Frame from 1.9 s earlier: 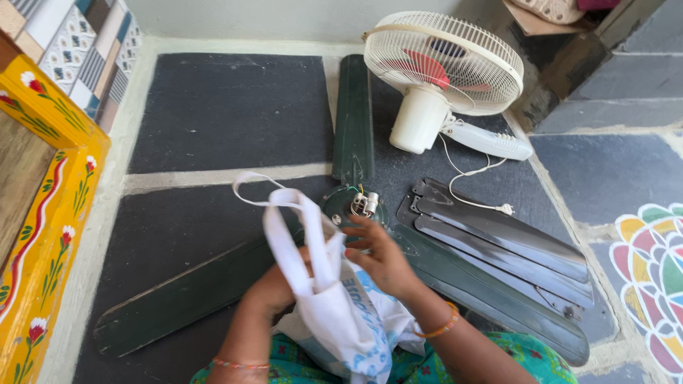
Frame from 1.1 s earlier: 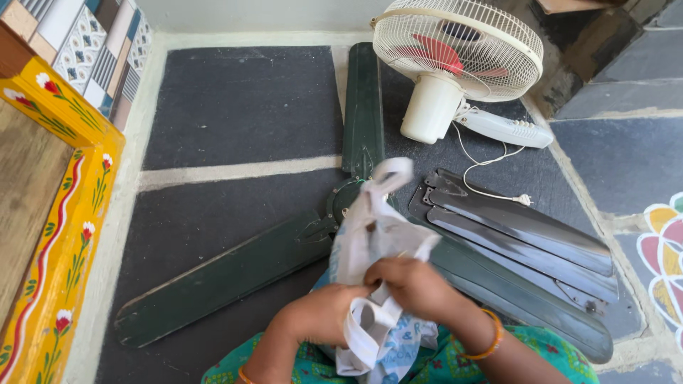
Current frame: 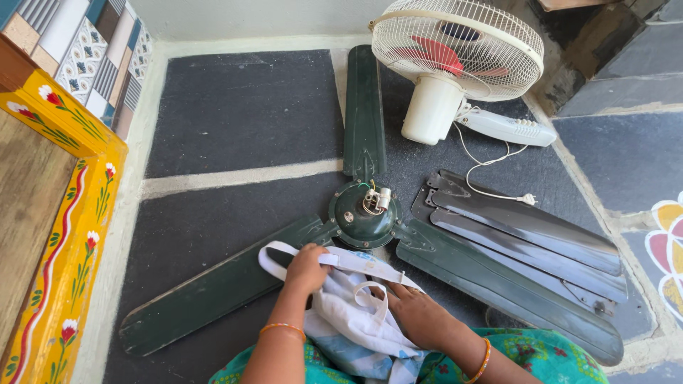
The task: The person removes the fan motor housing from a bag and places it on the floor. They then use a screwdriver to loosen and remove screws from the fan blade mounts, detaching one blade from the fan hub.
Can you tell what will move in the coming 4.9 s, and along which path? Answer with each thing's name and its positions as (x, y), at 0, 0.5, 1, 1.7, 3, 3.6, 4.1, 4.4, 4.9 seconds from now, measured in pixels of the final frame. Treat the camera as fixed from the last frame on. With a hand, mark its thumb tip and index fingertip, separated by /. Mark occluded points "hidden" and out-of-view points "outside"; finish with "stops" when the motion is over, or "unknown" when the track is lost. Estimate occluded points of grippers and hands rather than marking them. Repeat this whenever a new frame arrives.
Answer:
white cloth bag with blue print: (357, 315) (354, 310) (359, 296) (399, 282) (365, 307) (352, 297) (376, 299) (379, 295) (382, 291)
amber-handled screwdriver: hidden (337, 261) (369, 267) (497, 238) (485, 227) stops
round dark brown fan motor housing: hidden hidden hidden hidden (345, 307) (344, 304) (366, 303) (364, 302) (362, 298)
left hand: (328, 267)/(325, 247) (323, 243)/(317, 237) (330, 233)/(327, 225) (351, 239)/(338, 217) (335, 334)/(327, 303) (328, 328)/(329, 283) (336, 325)/(342, 303) (359, 278)/(357, 279) (366, 296)/(357, 278)
right hand: (399, 315)/(373, 284) (362, 283)/(346, 265) (362, 268)/(368, 256) (521, 233)/(525, 240) (346, 322)/(349, 307) (353, 311)/(367, 314) (382, 303)/(398, 307) (378, 311)/(395, 315) (379, 298)/(397, 302)

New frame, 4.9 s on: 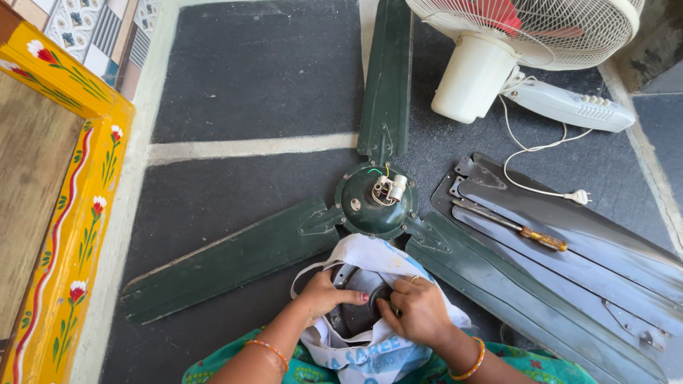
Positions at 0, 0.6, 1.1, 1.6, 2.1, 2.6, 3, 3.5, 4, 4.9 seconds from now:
white cloth bag with blue print: (374, 315) (375, 318) (390, 332) (383, 342) (348, 329) (348, 329) (348, 329) (348, 329) (348, 329) (394, 331)
round dark brown fan motor housing: (361, 302) (364, 298) (384, 304) (373, 288) (376, 285) (383, 272) (334, 181) (270, 179) (246, 178) (246, 176)
left hand: (364, 301)/(359, 276) (367, 308)/(359, 272) (374, 330)/(365, 284) (360, 295)/(356, 276) (366, 296)/(356, 268) (360, 296)/(334, 266) (296, 192)/(293, 190) (263, 187)/(263, 200) (255, 179)/(245, 191) (386, 326)/(377, 285)
right hand: (379, 306)/(399, 312) (388, 297)/(388, 275) (425, 263)/(425, 257) (422, 305)/(420, 285) (389, 313)/(410, 317) (405, 295)/(424, 305) (340, 159)/(367, 173) (242, 151)/(261, 149) (237, 162)/(252, 160) (421, 355)/(416, 334)

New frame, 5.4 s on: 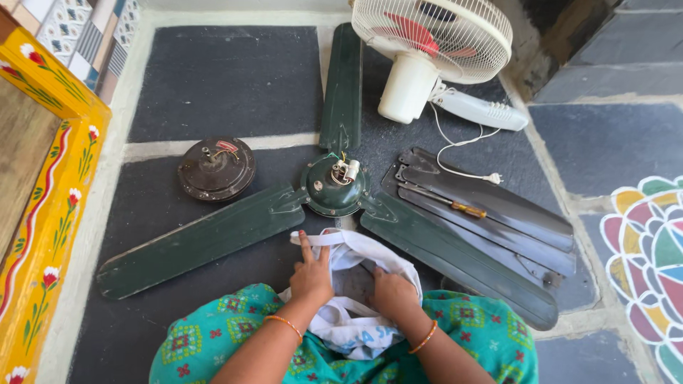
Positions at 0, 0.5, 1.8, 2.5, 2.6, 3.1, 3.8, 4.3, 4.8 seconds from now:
white cloth bag with blue print: (357, 293) (346, 288) (340, 278) (328, 274) (330, 271) (341, 267) (338, 246) (312, 225) (278, 209)
handful of small screws: hidden hidden hidden hidden hidden hidden hidden (322, 259) (334, 252)
left hand: (322, 284)/(325, 235) (324, 274)/(347, 257) (314, 248)/(329, 217) (297, 251)/(318, 223) (302, 246)/(324, 217) (303, 262)/(303, 218) (319, 234)/(326, 196) (291, 211)/(302, 182) (267, 194)/(266, 152)
right hand: (370, 296)/(377, 278) (370, 279)/(369, 279) (336, 325)/(331, 317) (317, 261)/(316, 245) (316, 258)/(316, 243) (327, 252)/(329, 245) (341, 235)/(326, 235) (318, 244)/(322, 256) (378, 235)/(380, 247)

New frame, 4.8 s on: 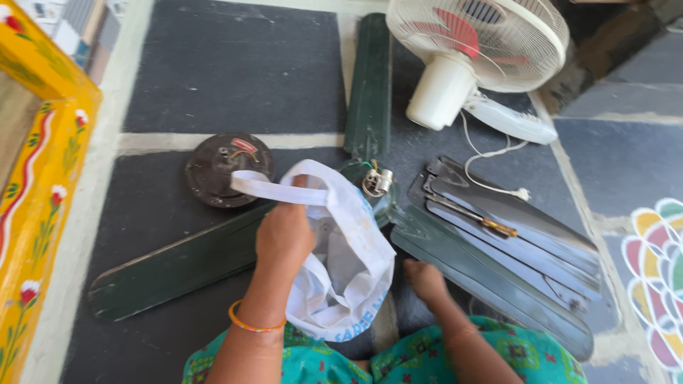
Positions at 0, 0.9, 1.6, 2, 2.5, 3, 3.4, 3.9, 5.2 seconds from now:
white cloth bag with blue print: (333, 256) (339, 254) (370, 265) (366, 255) (376, 233) (237, 137) (106, 168) (104, 165) (124, 197)
handful of small screws: (372, 286) (400, 273) (400, 273) (400, 273) (400, 273) (400, 273) hidden hidden (392, 288)
left hand: (299, 220)/(298, 172) (307, 219)/(303, 172) (348, 230)/(365, 199) (323, 219)/(329, 180) (378, 259)/(372, 194) (170, 161)/(162, 150) (99, 257)/(74, 272) (194, 194)/(167, 174) (386, 266)/(382, 265)
right hand: (405, 257)/(407, 270) (409, 268)/(398, 259) (392, 285)/(396, 267) (393, 281)/(394, 266) (378, 135)/(385, 136) (434, 178)/(437, 161) (404, 271)/(409, 260) (396, 288)/(412, 246) (389, 280)/(388, 273)

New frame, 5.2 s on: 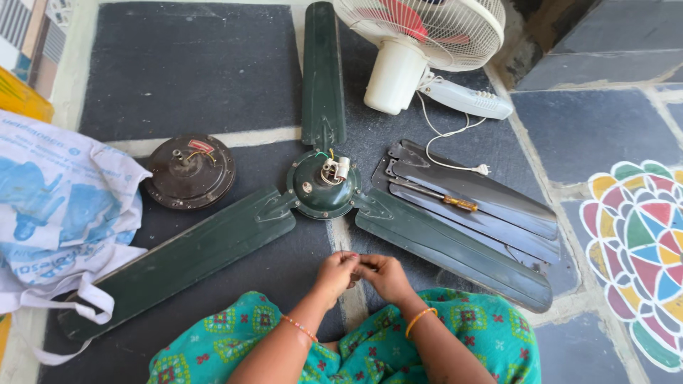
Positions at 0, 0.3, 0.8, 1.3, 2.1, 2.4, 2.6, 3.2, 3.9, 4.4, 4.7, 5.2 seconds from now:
handful of small screws: (355, 274) hidden hidden hidden (334, 258) (332, 258) (333, 259) (332, 255) (174, 195) (103, 213) stops
small thin brown rod: hidden hidden hidden hidden hidden hidden hidden (344, 276) (329, 274) (323, 276) (315, 277) (325, 254)
left hand: (355, 256)/(353, 255) (331, 252)/(329, 254) (321, 264)/(321, 262) (340, 243)/(346, 249) (331, 243)/(340, 250) (330, 242)/(339, 249) (331, 243)/(340, 249) (330, 239)/(339, 247) (162, 180)/(171, 182) (35, 181)/(46, 189) (171, 249)/(154, 235) (225, 289)/(194, 243)
right hand: (359, 268)/(358, 262) (378, 276)/(375, 245) (370, 269)/(365, 263) (370, 262)/(371, 253) (378, 272)/(376, 267) (368, 270)/(367, 264) (366, 267)/(367, 264) (347, 277)/(349, 276) (351, 284)/(345, 265) (345, 285)/(338, 264) (333, 282)/(325, 267) (333, 266)/(330, 257)

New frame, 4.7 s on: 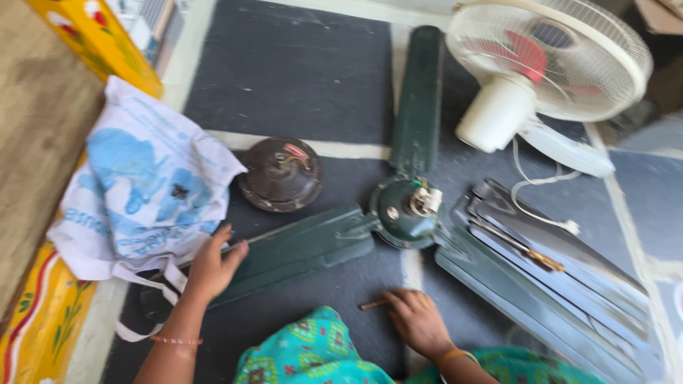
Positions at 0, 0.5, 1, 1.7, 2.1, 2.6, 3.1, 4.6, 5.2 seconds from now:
amber-handled screwdriver: (522, 250) (522, 250) (522, 250) (525, 250) (514, 240) (506, 258) (553, 250) (522, 245) (521, 242)
small thin brown rod: (375, 304) (383, 279) (315, 253) (191, 205) stops
green three-blade ceiling fan: (407, 211) (401, 209) (428, 222) (407, 213) (411, 215) (409, 232) stops
left hand: (242, 245)/(227, 227) (287, 299)/(266, 245) (311, 226)/(310, 221) (354, 274)/(341, 211) (349, 280)/(346, 217) (342, 300)/(348, 231) (410, 287)/(385, 240) (438, 300)/(426, 269) (436, 297)/(426, 267)
right hand: (394, 316)/(389, 297) (400, 299)/(397, 289) (503, 265)/(513, 239) (530, 259)/(538, 255) (515, 254)/(521, 254) (501, 265)/(508, 266) (538, 246)/(544, 247) (510, 254)/(533, 228) (513, 253)/(533, 222)

